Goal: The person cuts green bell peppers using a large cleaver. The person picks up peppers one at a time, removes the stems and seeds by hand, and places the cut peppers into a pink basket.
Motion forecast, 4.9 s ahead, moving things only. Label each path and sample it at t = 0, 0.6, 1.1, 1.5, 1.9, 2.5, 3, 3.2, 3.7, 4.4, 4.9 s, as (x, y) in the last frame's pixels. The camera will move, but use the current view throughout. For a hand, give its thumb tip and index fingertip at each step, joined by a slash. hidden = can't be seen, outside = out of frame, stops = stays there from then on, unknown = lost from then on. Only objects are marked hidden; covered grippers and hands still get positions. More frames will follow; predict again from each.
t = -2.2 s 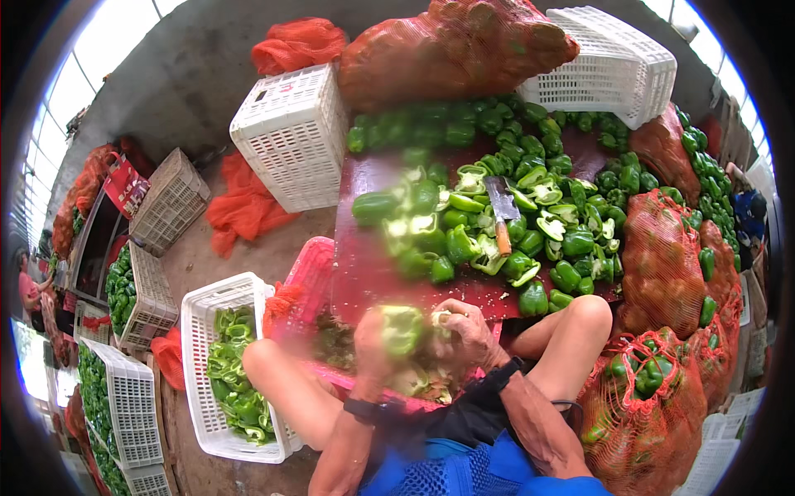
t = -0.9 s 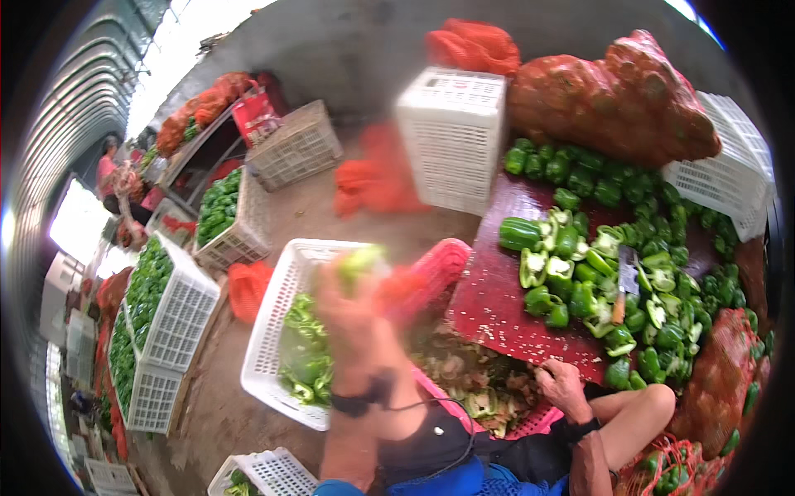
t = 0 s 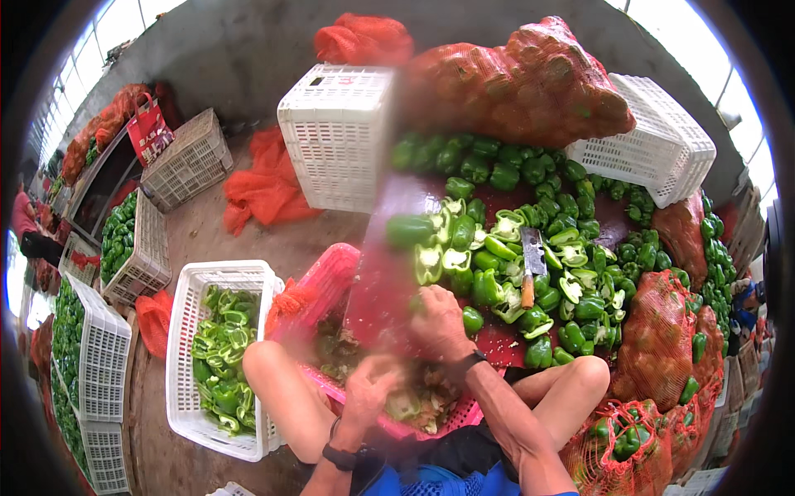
green pepper half: (420, 304) (398, 357) (411, 382) (427, 389) (403, 369) (381, 361) hidden hidden hidden hidden hidden
green pepper half: (471, 320) (471, 320) (471, 320) (471, 320) (471, 320) (471, 320) (469, 320) (447, 334) (414, 376) (417, 377) (424, 374)
left hand: (397, 367)/(393, 354) (386, 353)/(381, 342) (400, 385)/(396, 358) (409, 389)/(402, 372) (385, 369)/(380, 358) (374, 361)/(363, 347) (404, 364)/(402, 356) (400, 359)/(403, 352) (399, 360)/(405, 356) (395, 360)/(392, 359) (398, 363)/(396, 358)
right hand: (423, 305)/(424, 298) (400, 362)/(409, 349) (416, 385)/(418, 356) (416, 390)/(428, 359) (420, 377)/(430, 344) (431, 373)/(433, 363) (460, 323)/(472, 306) (446, 337)/(450, 324) (425, 354)/(412, 360) (400, 376)/(409, 364) (404, 369)/(406, 360)

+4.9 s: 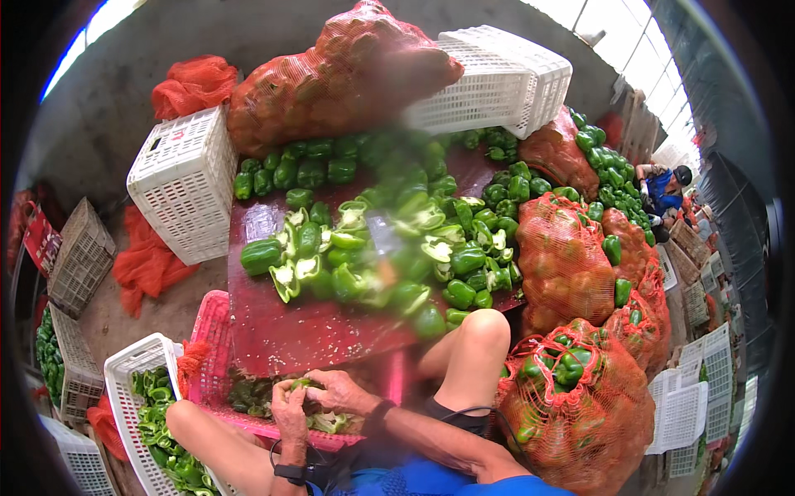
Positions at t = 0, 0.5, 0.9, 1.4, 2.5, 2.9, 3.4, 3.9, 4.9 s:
green pepper half: (302, 388) (303, 388) (303, 387) (297, 390) (298, 387) (298, 385) (295, 396) (306, 407) hidden
green pepper half: (429, 322) (429, 322) (429, 322) (429, 322) (429, 322) (429, 322) (429, 322) (429, 320) (321, 374)
left hand: (299, 384)/(296, 380) (296, 381)/(291, 374) (304, 382)/(298, 370) (307, 383)/(300, 371) (300, 387)/(305, 378) (294, 384)/(294, 372) (291, 382)/(289, 372) (302, 380)/(303, 381) (316, 380)/(311, 369)
right hand: (306, 388)/(305, 379) (303, 387)/(299, 377) (308, 384)/(302, 372) (311, 392)/(299, 378) (304, 398)/(298, 380) (303, 389)/(295, 379) (358, 347)/(364, 347) (422, 327)/(432, 309) (327, 374)/(326, 361)

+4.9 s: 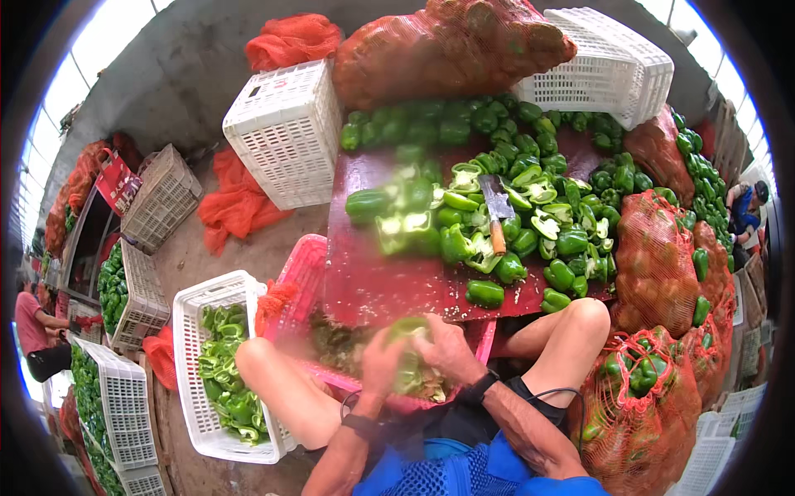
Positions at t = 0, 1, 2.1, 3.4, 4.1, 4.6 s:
green pepper half: (409, 332) (410, 342) (228, 305) hidden hidden hidden
green pepper half: (484, 293) (484, 293) (487, 292) (438, 318) (417, 332) (413, 330)
left hand: (401, 337)/(397, 326) (410, 345)/(406, 330) (216, 323)/(204, 308) (411, 333)/(414, 333) (412, 331)/(408, 321) (404, 334)/(402, 323)
right hand: (416, 332)/(417, 319) (415, 346)/(424, 333) (490, 288)/(491, 283) (437, 323)/(437, 310) (422, 333)/(429, 327) (431, 325)/(431, 325)

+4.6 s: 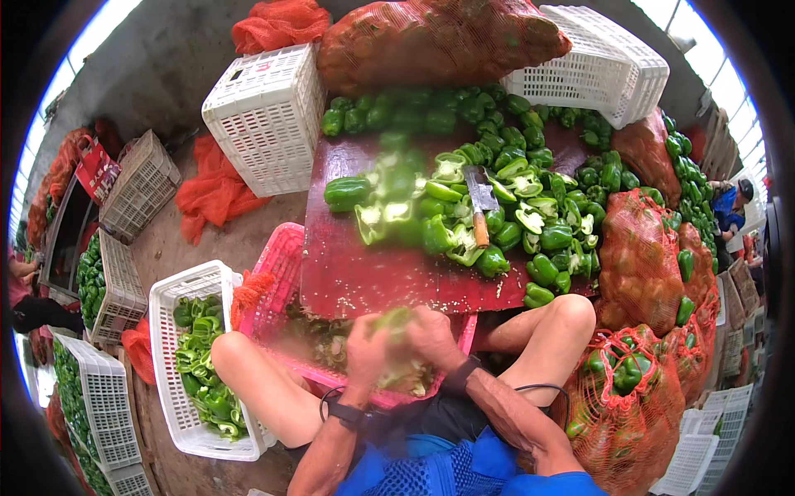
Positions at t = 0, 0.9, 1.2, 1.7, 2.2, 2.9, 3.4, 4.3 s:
green pepper half: (394, 322) (386, 354) (390, 361) (391, 371) hidden hidden hidden (391, 371)
small green pepper piece: (538, 295) (524, 287) (503, 279) (405, 332) (407, 323) (404, 328) (407, 334) (398, 331)
left hand: (385, 326)/(382, 315) (382, 327)/(377, 324) (386, 328)/(381, 324) (398, 337)/(397, 333) (400, 334)/(396, 333) (399, 340)/(397, 314) (409, 350)/(406, 322) (388, 335)/(391, 323)
right hand: (412, 317)/(413, 318) (513, 290)/(535, 285) (494, 285)/(504, 282) (417, 311)/(408, 332) (407, 328)/(406, 317) (410, 330)/(405, 322) (410, 334)/(407, 327) (412, 332)/(404, 317)

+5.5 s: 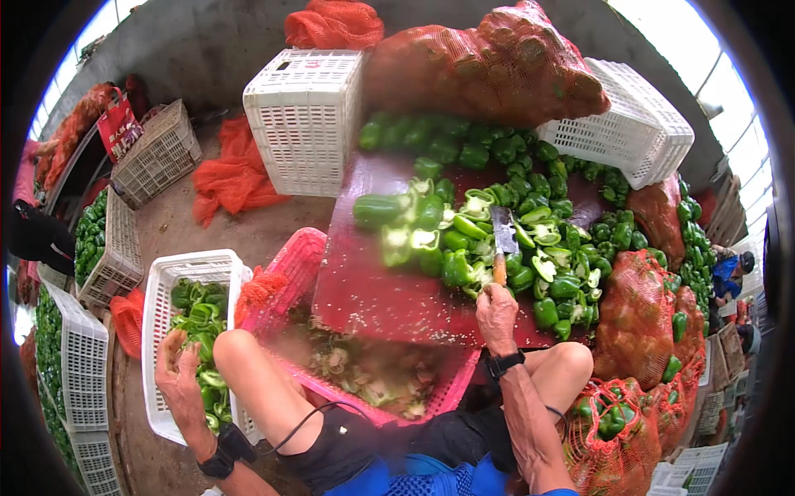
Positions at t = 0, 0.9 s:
green pepper half: (456, 268) (403, 327)
left hand: (186, 344)/(178, 329) (377, 318)/(399, 318)
right hand: (481, 291)/(484, 289) (410, 335)/(415, 329)

